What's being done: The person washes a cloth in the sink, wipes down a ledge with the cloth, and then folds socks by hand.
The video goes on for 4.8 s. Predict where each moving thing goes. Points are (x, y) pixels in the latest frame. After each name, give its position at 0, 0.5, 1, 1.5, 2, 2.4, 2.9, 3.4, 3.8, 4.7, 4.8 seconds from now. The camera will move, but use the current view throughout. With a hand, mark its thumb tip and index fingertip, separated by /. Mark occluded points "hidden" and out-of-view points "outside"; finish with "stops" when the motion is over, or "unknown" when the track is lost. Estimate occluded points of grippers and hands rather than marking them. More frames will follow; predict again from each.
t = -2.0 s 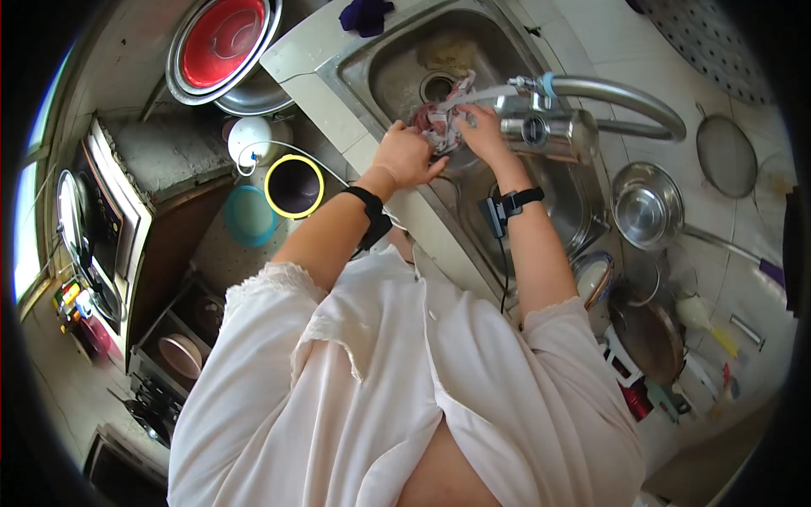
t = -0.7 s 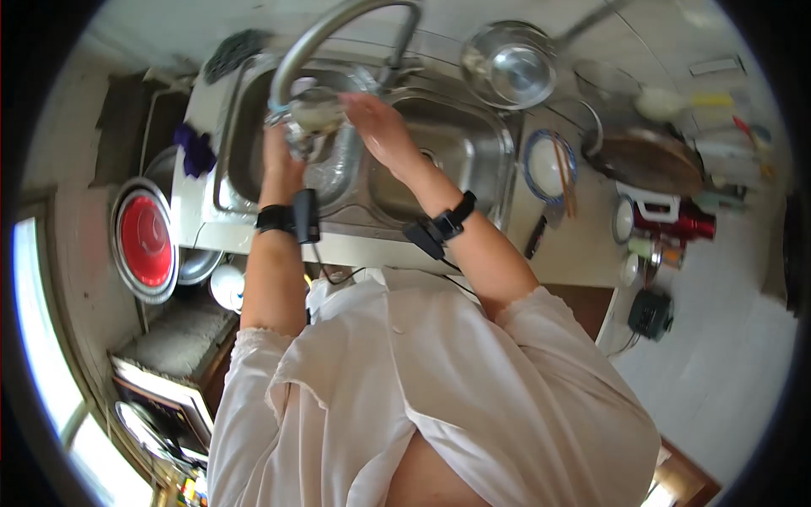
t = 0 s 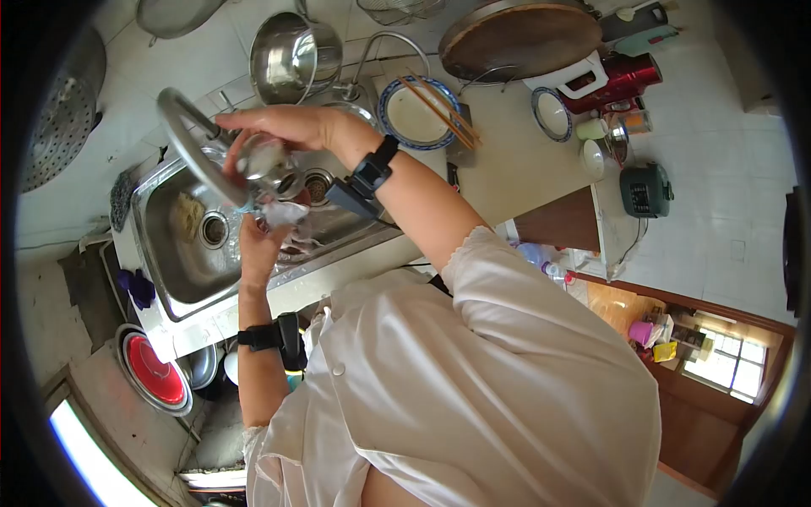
pink and white cloth: (286, 218) (286, 224) (267, 227) (262, 242) (286, 217) (282, 209) (288, 198) (285, 210) (289, 217) (321, 225) (293, 219)
gooseneck faucet with filter: (181, 137) (190, 178) stops
left hand: (280, 221)/(273, 204) (266, 196)/(257, 191) (251, 228)/(254, 210) (233, 253)/(240, 241) (262, 253)/(239, 246) stops
right hand: (219, 121)/(225, 184) (272, 191)/(276, 188) (253, 201)/(249, 195) (260, 214)/(261, 213) (287, 244)/(281, 234) (278, 243)/(273, 228) (286, 210)/(287, 201) (284, 213)/(287, 202) (289, 234)/(281, 219) (304, 231)/(304, 218) (285, 230)/(291, 222)

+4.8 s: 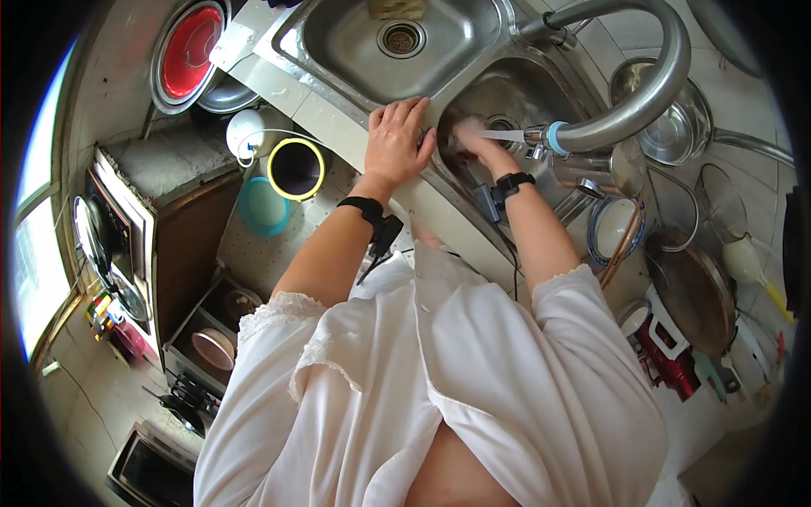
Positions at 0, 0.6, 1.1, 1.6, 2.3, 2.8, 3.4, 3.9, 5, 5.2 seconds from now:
pink and white cloth: (465, 132) (477, 142) (492, 139) (487, 150) (477, 137) (491, 144) (486, 136) (482, 116) (495, 130) (487, 139)
left hand: (433, 132)/(427, 99) (432, 135)/(431, 110) (485, 99)/(509, 113) (457, 113)/(471, 108) (458, 158)/(478, 148) (493, 131)/(497, 114) (453, 141)/(454, 117) (479, 109)/(498, 109) (483, 110)/(491, 129) (446, 93)/(465, 113)
right hand: (452, 129)/(459, 128) (498, 128)/(497, 123) (533, 181)/(520, 176) (540, 144)/(542, 142) (530, 118)/(494, 105) (520, 155)/(508, 153) (524, 124)/(521, 118) (509, 137)/(497, 147) (503, 101)/(493, 113) (530, 111)/(516, 118)

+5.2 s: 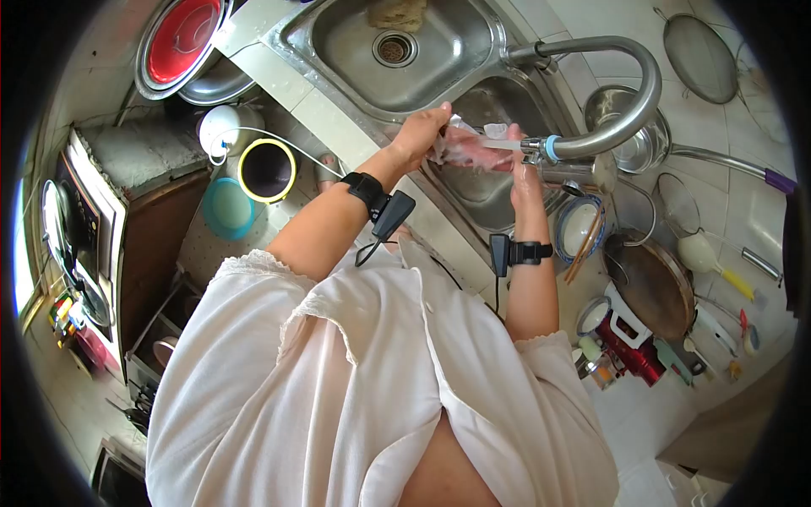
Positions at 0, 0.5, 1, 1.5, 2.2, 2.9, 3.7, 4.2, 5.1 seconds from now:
pink and white cloth: (476, 147) (465, 139) (442, 114) (409, 93) (364, 67) (401, 94) (403, 64) (405, 67) (413, 79)
gooseneck faucet with filter: (631, 123) (631, 128) (560, 26) (562, 19) stops
left hand: (445, 104)/(459, 123) (466, 139)/(466, 139) (435, 47)/(443, 49) (355, 63)/(362, 54) (294, 33)/(286, 16) (337, 50)/(328, 33) (393, 56)/(390, 43) (365, 75)/(355, 50) (368, 36)/(371, 30)
right hand: (517, 126)/(502, 131) (549, 164)/(556, 157) (528, 105)/(513, 93) (431, 151)/(439, 135) (426, 113)/(437, 104) (424, 72)/(423, 79) (415, 62)/(424, 57) (465, 71)/(467, 61) (448, 61)/(437, 60)

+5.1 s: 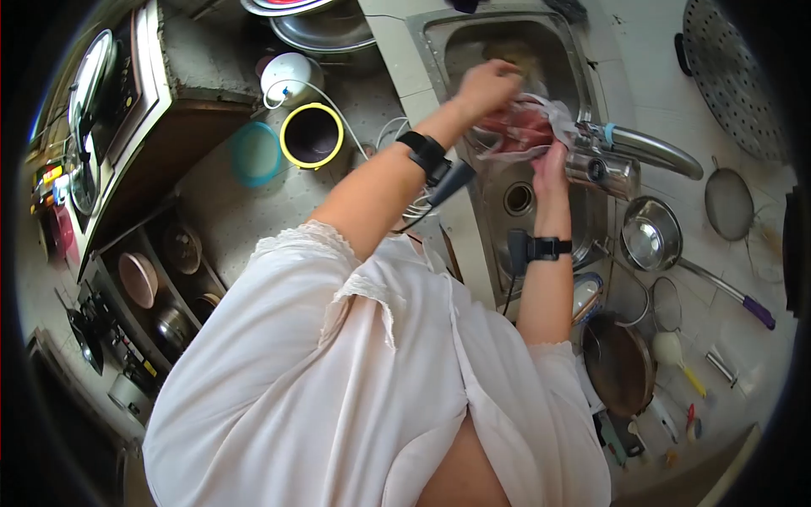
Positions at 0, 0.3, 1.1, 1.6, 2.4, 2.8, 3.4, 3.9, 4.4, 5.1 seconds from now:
pink and white cloth: (523, 129) (525, 132) (523, 129) (538, 130) (522, 106) (521, 133) (522, 122) (524, 140) (536, 131) (525, 109)
left hand: (518, 80)/(515, 74) (503, 120)/(497, 116) (496, 111)/(503, 113) (536, 92)/(540, 79) (549, 143)/(538, 145) (513, 102)/(521, 107) (490, 97)/(489, 81) (520, 119)/(529, 109) (548, 113)/(558, 107) (525, 85)/(531, 97)
right hand: (552, 129)/(541, 121) (562, 123)/(542, 112) (571, 140)/(574, 134) (546, 162)/(546, 155) (544, 126)/(534, 112) (546, 131)/(531, 119) (562, 137)/(564, 131) (622, 158)/(613, 147) (547, 118)/(531, 109) (543, 95)/(536, 101)

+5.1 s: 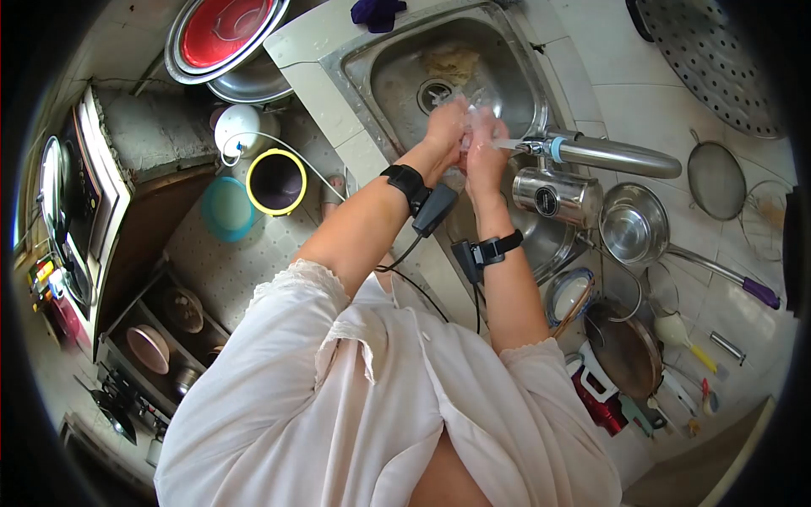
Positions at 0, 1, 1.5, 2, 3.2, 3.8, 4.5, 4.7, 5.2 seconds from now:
pink and white cloth: (466, 127) (477, 120) (471, 183) (376, 76) (513, 305) (478, 263) (479, 240) (459, 216) (506, 203)
gooseneck faucet with filter: (625, 156) (625, 156) (625, 156) (625, 156) (553, 198) (637, 262) stops
left hand: (462, 97)/(473, 108) (468, 99)/(475, 107) (467, 140)/(469, 151) (350, 46)/(344, 34) (579, 154)/(588, 160) (586, 232)/(585, 218) (482, 196)/(476, 166) stops
right hand: (481, 110)/(476, 115) (488, 107)/(474, 111) (480, 147)/(464, 146) (347, 123)/(365, 73) (499, 326)/(511, 312) (464, 277)/(478, 258) (476, 256)/(479, 244) (465, 230)/(468, 219) (506, 219)/(517, 213)

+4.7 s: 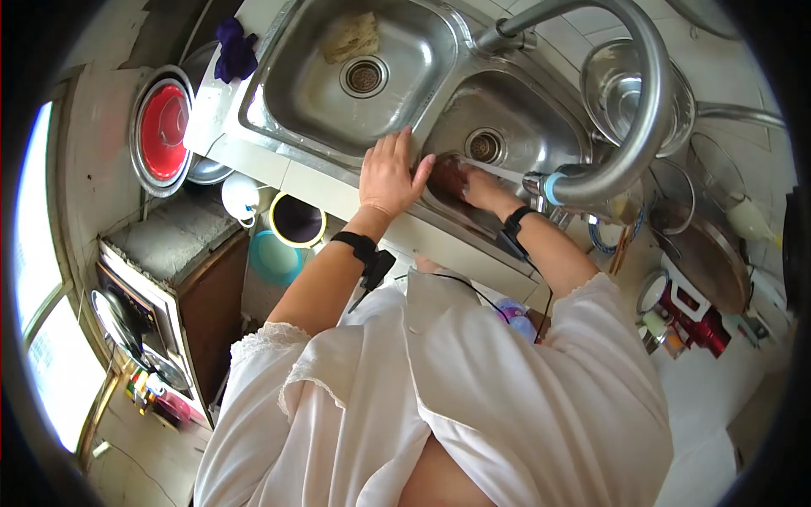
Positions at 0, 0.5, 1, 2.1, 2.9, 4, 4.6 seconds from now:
pink and white cloth: (449, 176) (503, 136) (445, 147) (505, 172) (514, 187) (483, 172) (499, 198)
black-handled cleaver: (595, 262) (595, 262) (595, 262) (598, 268) (624, 269) stops
left hand: (429, 158)/(406, 129) (430, 157)/(410, 128) (425, 153)/(411, 127) (509, 172)/(504, 162) (518, 206)/(513, 196) (516, 209)/(525, 196) (494, 148)/(500, 156)
right hand: (460, 189)/(461, 175) (510, 152)/(519, 140) (450, 140)/(459, 136) (580, 277)/(587, 285) (541, 203)/(523, 198) (500, 171)/(479, 163) (523, 191)/(502, 171)

